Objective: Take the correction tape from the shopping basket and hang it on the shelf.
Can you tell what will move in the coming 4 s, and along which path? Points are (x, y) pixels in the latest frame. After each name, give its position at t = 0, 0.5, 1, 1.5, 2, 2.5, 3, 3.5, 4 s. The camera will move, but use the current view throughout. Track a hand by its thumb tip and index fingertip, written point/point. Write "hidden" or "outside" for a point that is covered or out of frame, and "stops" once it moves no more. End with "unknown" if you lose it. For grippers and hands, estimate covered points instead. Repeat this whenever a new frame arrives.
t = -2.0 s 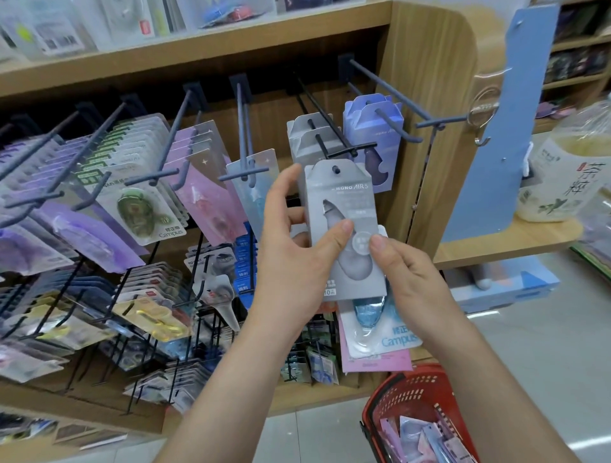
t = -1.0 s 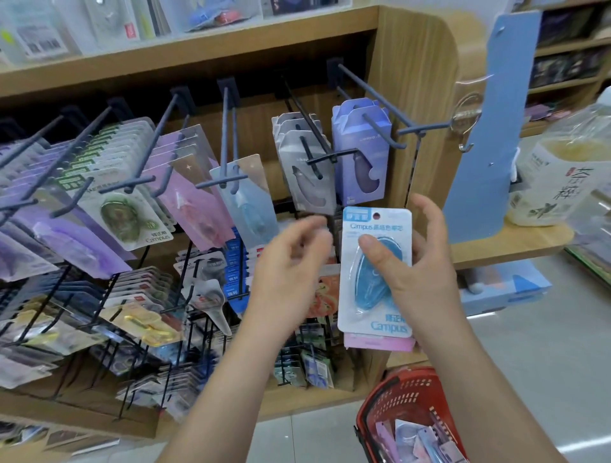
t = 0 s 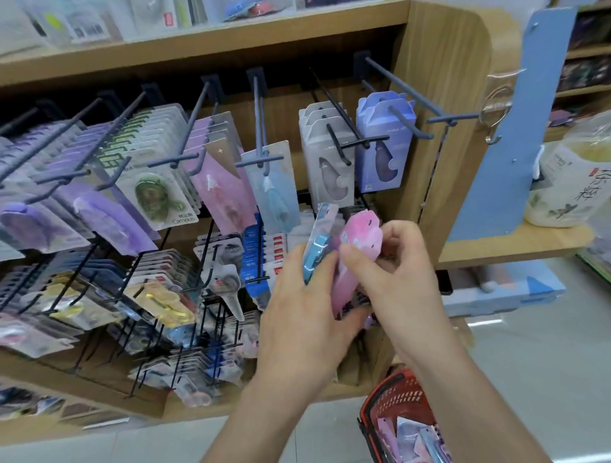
blue Campus correction tape pack: (318, 246) (315, 309) (243, 289) (74, 378) outside outside outside outside outside
pink boxed correction tape: (355, 256) (268, 283) (170, 293) outside outside outside outside outside outside
left hand: (370, 303)/(351, 241) (252, 289)/(272, 263) (167, 293)/(176, 261) (38, 319)/(45, 325) outside outside outside outside outside
right hand: (338, 247)/(364, 242) (302, 260)/(276, 252) (254, 301)/(264, 249) (99, 376)/(89, 357) outside outside outside outside outside

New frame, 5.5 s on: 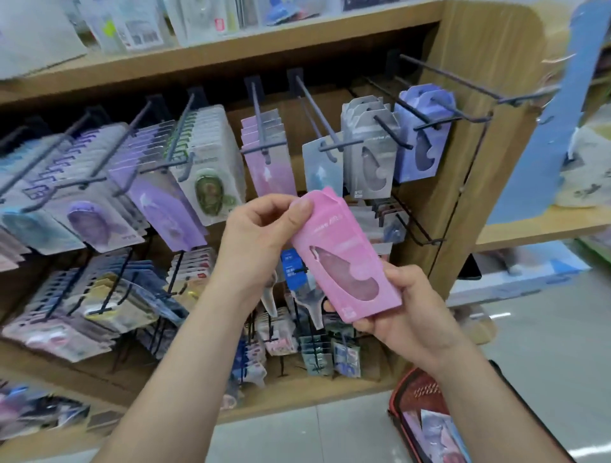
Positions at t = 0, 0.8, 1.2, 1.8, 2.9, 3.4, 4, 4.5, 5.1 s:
pink boxed correction tape: (344, 256) (440, 196) (469, 175) (442, 151) hidden hidden hidden hidden hidden
light blue slim correction tape pack: hidden hidden hidden hidden hidden outside outside (477, 454) (470, 439)
light blue slim correction tape pack: hidden hidden hidden hidden hidden (478, 444) (478, 444) (477, 458) (485, 449)
left hand: (312, 206)/(313, 211) (427, 150)/(430, 145) (450, 170)/(440, 153) (425, 172)/(419, 177) (481, 383)/(497, 391) (475, 447)/(479, 446) outside (455, 452)/(467, 434) (468, 448)/(469, 453)
right hand: (368, 275)/(333, 263) (455, 212)/(438, 208) (484, 194)/(466, 193) (464, 176)/(458, 181) outside outside outside outside outside

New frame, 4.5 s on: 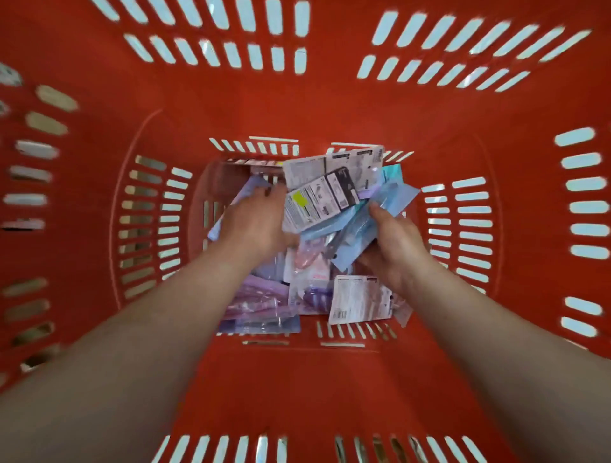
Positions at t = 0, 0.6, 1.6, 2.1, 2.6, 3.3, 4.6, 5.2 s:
pink Campus correction tape pack: (309, 258) (309, 258) (324, 221) (341, 217) (332, 217) hidden hidden hidden
light blue slim correction tape pack: (320, 200) (286, 224) (393, 239) (375, 242) (394, 244) hidden hidden hidden
light blue slim correction tape pack: (329, 225) (327, 239) (423, 250) (409, 255) (433, 254) hidden hidden hidden
light blue slim correction tape pack: (372, 224) (386, 255) (445, 218) (426, 220) (448, 216) hidden hidden hidden
left hand: (299, 237)/(283, 184) (302, 234)/(312, 236) (323, 249)/(315, 201) (342, 227)/(323, 200) (340, 242)/(323, 192) unknown
right hand: (367, 205)/(359, 208) (393, 224)/(379, 217) (399, 235)/(393, 216) (378, 243)/(377, 215) (392, 238)/(404, 200) unknown

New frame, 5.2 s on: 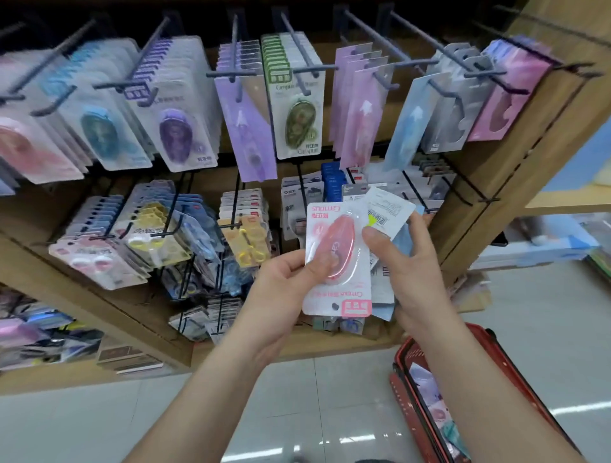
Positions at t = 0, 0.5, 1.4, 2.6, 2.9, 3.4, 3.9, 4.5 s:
pink Campus correction tape pack: (337, 258) (316, 236) (129, 249) outside outside (7, 148) stops
purple slim correction tape pack: (385, 220) (357, 219) (225, 258) (82, 223) (67, 224) (56, 224) (53, 214) outside
light blue slim correction tape pack: (382, 282) (349, 282) (261, 285) (32, 189) (23, 186) (28, 180) (33, 170) (58, 230)
light blue slim correction tape pack: (401, 248) (368, 250) (267, 306) (106, 207) (94, 210) (82, 222) stops
left hand: (335, 259)/(345, 259) (299, 228)/(321, 238) (89, 284)/(97, 265) outside outside outside (31, 209)/(43, 188) outside
right hand: (363, 234)/(375, 205) (330, 238)/(342, 203) (222, 262)/(216, 222) (79, 247)/(67, 191) (66, 249)/(51, 192) (37, 242)/(62, 191) (35, 236)/(61, 190) (53, 232)/(56, 183)

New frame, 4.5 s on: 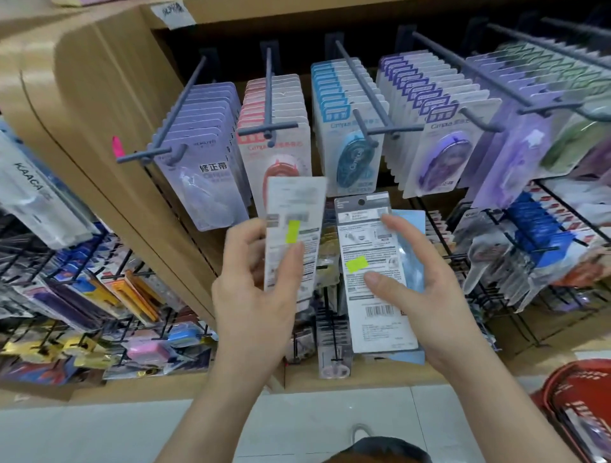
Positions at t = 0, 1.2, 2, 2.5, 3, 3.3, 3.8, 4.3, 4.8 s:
purple slim correction tape pack: (292, 243) (326, 290) (527, 270) (569, 191) (567, 189) (557, 190) (543, 186) (520, 160) (523, 156)
light blue slim correction tape pack: (375, 273) (379, 304) outside outside outside outside outside outside outside
light blue slim correction tape pack: (412, 267) (423, 301) outside outside outside outside outside outside outside
left hand: (308, 241)/(287, 222) (265, 253)/(282, 266) (503, 224)/(513, 223) (605, 115)/outside (597, 112)/(607, 125) (607, 110)/(604, 118) (571, 175)/(551, 151) (544, 184)/(511, 200) outside
right hand: (360, 274)/(376, 220) (359, 330)/(382, 285) outside outside outside outside outside outside outside

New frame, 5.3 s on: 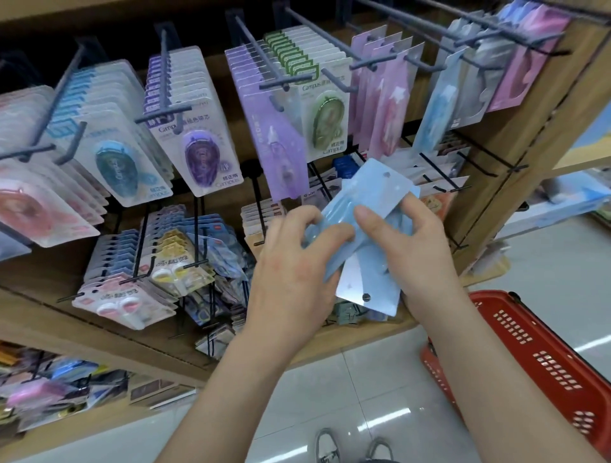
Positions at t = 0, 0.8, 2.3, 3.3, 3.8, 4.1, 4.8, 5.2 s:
light blue slim correction tape pack: (361, 210) (345, 209) (503, 126) (500, 70) stops
light blue slim correction tape pack: (374, 272) (403, 260) (550, 195) (556, 167) (562, 161) (531, 169) (530, 167) (526, 127)
light blue slim correction tape pack: hidden hidden hidden (530, 140) (526, 143) (498, 198) (538, 173) (558, 164)
left hand: (340, 257)/(346, 228) (344, 146)/(354, 150) (474, 83)/(479, 76) (551, 151)/(529, 123) (529, 199)/(530, 195) (517, 208)/(507, 204) (502, 134)/(535, 128) (519, 75)/(526, 70)
right hand: (361, 200)/(361, 198) (356, 262)/(357, 243) (523, 169)/(502, 177) (562, 133)/(536, 119) (606, 115)/(530, 120) (608, 117)/(505, 128) (517, 174)/(533, 170) (539, 147)/(508, 151)

